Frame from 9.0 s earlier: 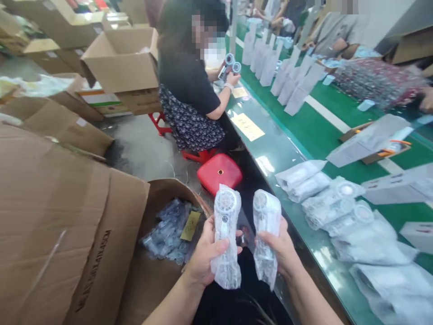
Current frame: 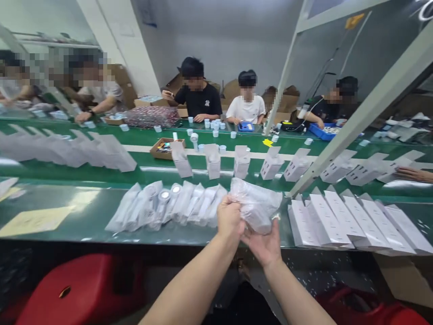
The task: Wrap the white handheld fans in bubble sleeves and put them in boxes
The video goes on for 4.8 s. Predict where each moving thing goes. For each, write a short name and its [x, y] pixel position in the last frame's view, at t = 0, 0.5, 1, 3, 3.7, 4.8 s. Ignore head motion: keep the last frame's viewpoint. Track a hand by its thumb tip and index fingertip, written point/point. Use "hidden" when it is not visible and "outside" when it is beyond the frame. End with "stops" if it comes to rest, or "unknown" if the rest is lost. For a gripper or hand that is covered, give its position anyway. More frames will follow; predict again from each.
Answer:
white handheld fan in bubble sleeve: [252, 204] [260, 211] [260, 209] [230, 208] [214, 194] [210, 198]
white handheld fan in bubble sleeve: [262, 208] [271, 212] [274, 210] [262, 211] [255, 211] [271, 210]
white handheld fan in bubble sleeve: hidden [228, 208] [228, 208] [228, 208] [228, 208] [233, 200]
right hand: [273, 215]/[254, 212] [276, 195]/[277, 199] [268, 209]/[282, 211] [261, 207]/[256, 204] [252, 211]/[248, 205] [271, 203]/[272, 202]

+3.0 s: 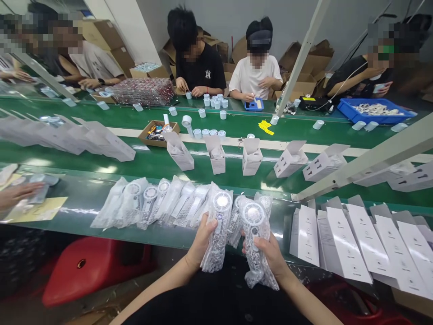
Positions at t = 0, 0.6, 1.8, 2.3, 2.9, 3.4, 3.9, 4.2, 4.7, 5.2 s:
white handheld fan in bubble sleeve: [217, 227] [205, 197] [201, 202] [201, 202] [201, 202] [201, 202] [201, 202] [201, 202] [201, 202] hidden
white handheld fan in bubble sleeve: [256, 240] [247, 238] [271, 224] [276, 229] [278, 235] [277, 238] [273, 228] [216, 232] [126, 197] [52, 170]
white handheld fan in bubble sleeve: [220, 214] [220, 214] [228, 204] [211, 205] [211, 206] [211, 206] [211, 206] [211, 206] [211, 206] hidden
left hand: [217, 219]/[218, 212] [206, 196]/[200, 191] [229, 211]/[222, 206] [217, 207]/[206, 197] [239, 234]/[233, 218] [239, 231]/[234, 216] [233, 241]/[233, 243] [184, 265]/[200, 221] [100, 205]/[116, 198] [26, 173]/[27, 176]
right hand: [254, 238]/[251, 226] [242, 241]/[240, 226] [272, 217]/[274, 212] [275, 227]/[268, 218] [277, 234]/[271, 223] [279, 245]/[271, 218] [274, 233]/[263, 216] [205, 243]/[207, 221] [112, 203]/[123, 200] [118, 158]/[117, 136]

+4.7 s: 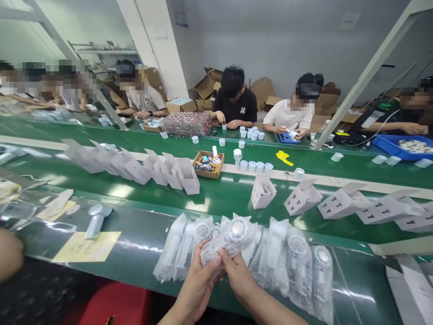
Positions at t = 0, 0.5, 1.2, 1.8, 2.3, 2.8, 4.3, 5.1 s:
white handheld fan in bubble sleeve: [227, 242] [154, 208] [215, 183] hidden hidden hidden hidden hidden
white handheld fan in bubble sleeve: [198, 239] [198, 239] [198, 239] [198, 239] [199, 250] hidden hidden hidden
white handheld fan in bubble sleeve: [170, 247] [170, 247] [170, 247] [170, 247] [170, 247] hidden hidden [173, 182]
small white product box: [187, 176] [184, 177] [214, 190] [231, 179] [232, 183] stops
small white product box: [173, 172] [173, 172] [173, 172] [173, 172] [173, 172] [183, 176] [208, 183] [208, 183]
small white product box: hidden hidden [167, 171] [167, 171] [167, 171] [167, 171] [167, 171] [178, 190]
left hand: [216, 254]/[211, 241] [141, 212]/[134, 213] [201, 187]/[209, 191] [214, 194]/[213, 194] [205, 259]/[202, 251] unknown
right hand: [221, 251]/[217, 244] [189, 190]/[188, 168] [212, 199]/[215, 183] [231, 191]/[232, 177] [201, 183]/[201, 179] [186, 185]/[186, 170] [169, 188]/[168, 175] [177, 194]/[177, 180]

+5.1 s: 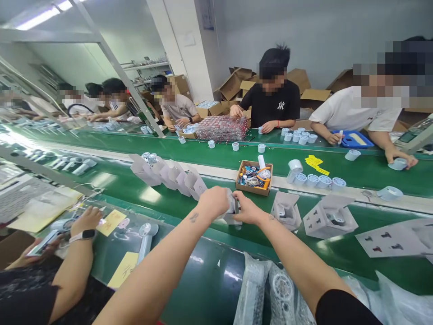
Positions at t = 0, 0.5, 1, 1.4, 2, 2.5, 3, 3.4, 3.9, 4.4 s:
white handheld fan in bubble sleeve: [252, 291] [252, 291] [254, 289] [176, 199] [190, 179] [193, 180] [205, 191] hidden hidden hidden
white handheld fan in bubble sleeve: [282, 296] [282, 296] [282, 296] hidden hidden hidden hidden hidden [275, 324] [181, 257]
small white product box: [232, 211] [244, 204] [250, 200] [255, 202] [264, 206] stops
small white product box: [198, 187] [198, 187] [198, 187] [198, 187] [203, 196] [208, 200] [209, 201] [212, 196] [223, 200] [223, 200]
left hand: [226, 199]/[226, 199] [251, 210]/[248, 198] [254, 317]/[249, 290] [171, 207]/[166, 200] [179, 182]/[184, 178] [179, 184]/[188, 179] [195, 197]/[206, 194] [211, 207]/[215, 204] [257, 303]/[250, 301] [171, 253]/[169, 255]
right hand: [235, 218]/[232, 199] [247, 212]/[246, 195] [248, 209]/[245, 199] [227, 201]/[227, 191] [206, 200]/[208, 182] [215, 206]/[213, 188] [217, 207]/[214, 191] [226, 207]/[221, 185] [284, 307]/[271, 296] [201, 269]/[205, 237]

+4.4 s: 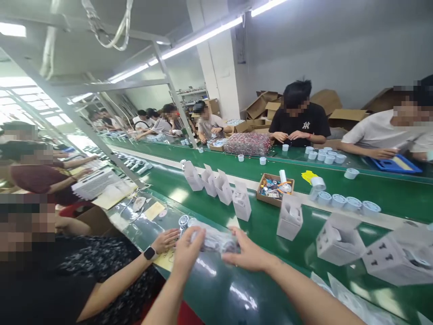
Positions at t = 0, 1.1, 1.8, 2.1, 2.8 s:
white handheld fan in bubble sleeve: [210, 238] [219, 180] hidden hidden hidden
white handheld fan in bubble sleeve: outside outside outside outside [173, 210]
left hand: [206, 229]/[203, 233] [218, 186]/[222, 185] [222, 213]/[222, 215] [252, 276]/[248, 285] [172, 204]/[170, 205]
right hand: [225, 251]/[228, 228] [225, 196]/[226, 186] [290, 278]/[274, 252] [324, 324]/[310, 299] [213, 206]/[214, 194]

